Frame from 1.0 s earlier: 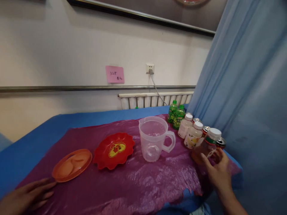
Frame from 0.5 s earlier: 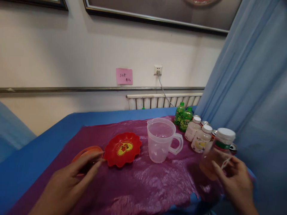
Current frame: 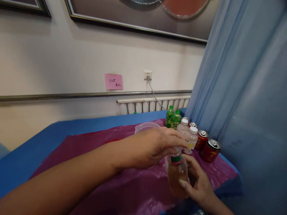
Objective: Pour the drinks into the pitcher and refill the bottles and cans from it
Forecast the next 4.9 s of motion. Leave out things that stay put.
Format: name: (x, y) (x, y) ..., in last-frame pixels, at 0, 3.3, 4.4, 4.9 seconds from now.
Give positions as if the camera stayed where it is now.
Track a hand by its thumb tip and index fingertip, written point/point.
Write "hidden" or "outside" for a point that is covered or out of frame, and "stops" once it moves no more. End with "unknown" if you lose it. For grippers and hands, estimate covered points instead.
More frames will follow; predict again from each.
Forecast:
clear square tea bottle with green neck band: (177, 173) (151, 120) (131, 170) (132, 176)
white cap of square tea bottle: (176, 150) (103, 192) (95, 166) (109, 168)
left hand: (181, 152)/(196, 154) (104, 195)/(106, 185) (99, 172)/(99, 155) (113, 174)/(116, 157)
right hand: (179, 181)/(178, 158) (151, 128)/(148, 129) (135, 185)/(136, 163) (135, 189)/(138, 167)

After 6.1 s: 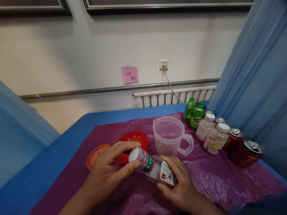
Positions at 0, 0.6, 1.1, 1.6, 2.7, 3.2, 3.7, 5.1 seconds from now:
clear square tea bottle with green neck band: (155, 168) (156, 169) (153, 182) (157, 180) hidden (92, 122) stops
round bottle with white and yellow label: (217, 139) (217, 139) (217, 139) (217, 139) (217, 139) (213, 135) (216, 154) (195, 184)
white cap of square tea bottle: (135, 155) (137, 158) (135, 170) (148, 153) hidden (85, 110) stops
white cap of yellow-label bottle: (223, 127) (223, 127) (223, 127) (223, 127) (223, 127) (223, 123) (232, 143) (177, 167)
left hand: (139, 161)/(140, 148) (140, 165)/(144, 150) (140, 188)/(146, 140) (142, 174)/(141, 142) unknown
right hand: (162, 182)/(162, 159) (161, 185)/(165, 160) (160, 210)/(155, 168) (160, 198)/(159, 162) (208, 187)/(206, 176) (209, 141)/(223, 135) (211, 161)/(222, 150) (198, 198)/(202, 170)

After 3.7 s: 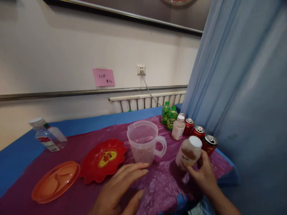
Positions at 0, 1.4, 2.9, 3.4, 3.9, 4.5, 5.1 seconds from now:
round bottle with white and yellow label: (188, 154) (168, 196) (160, 120) (139, 125) (138, 127) (155, 118) (120, 191)
white cap of yellow-label bottle: (195, 142) (126, 174) hidden hidden outside (85, 204) (88, 184)
left hand: (147, 197)/(157, 172) (140, 170)/(136, 171) unknown
right hand: (183, 161)/(191, 150) (172, 203)/(173, 173) (170, 117)/(157, 115) (141, 130)/(137, 133) (140, 135)/(140, 135) (159, 126)/(158, 115) (133, 197)/(133, 165)

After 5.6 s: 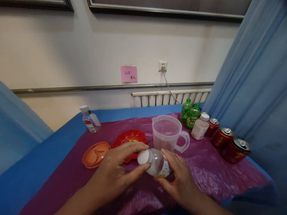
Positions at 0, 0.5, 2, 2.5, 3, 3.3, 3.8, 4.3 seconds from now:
round bottle with white and yellow label: (158, 163) (154, 170) (80, 131) (81, 130) stops
round bottle with white and pink label: (200, 127) (200, 127) (200, 127) (200, 127) (200, 124) (202, 126) (201, 191) (188, 182)
white cap of yellow-label bottle: (144, 157) (148, 162) (69, 120) (72, 119) (75, 117) stops
white cap of pink-label bottle: (205, 116) (205, 116) (205, 116) (205, 116) (204, 114) (207, 115) hidden (201, 156)
left hand: (146, 164)/(150, 150) (147, 174)/(157, 147) (85, 125)/(78, 127) unknown
right hand: (159, 175)/(162, 152) (154, 188)/(156, 157) (164, 194)/(160, 181) (190, 176)/(186, 168) (193, 128)/(202, 126) (195, 129)/(203, 128) outside/(182, 174) outside/(173, 170)

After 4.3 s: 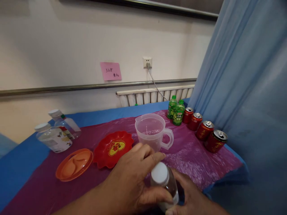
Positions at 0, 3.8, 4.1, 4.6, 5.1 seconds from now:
round bottle with white and pink label: (166, 188) (150, 118) (155, 116) (136, 167) (137, 168)
white cap of pink-label bottle: (160, 173) (100, 195) (98, 192) (85, 160) (110, 170)
left hand: (173, 202)/(170, 161) (113, 191)/(118, 181) (114, 187)/(117, 176) (104, 161)/(103, 143) (126, 172)/(128, 155)
right hand: outside/(157, 173) (152, 117)/(148, 118) (166, 118)/(158, 108) (147, 179)/(148, 150) (144, 178)/(146, 156)

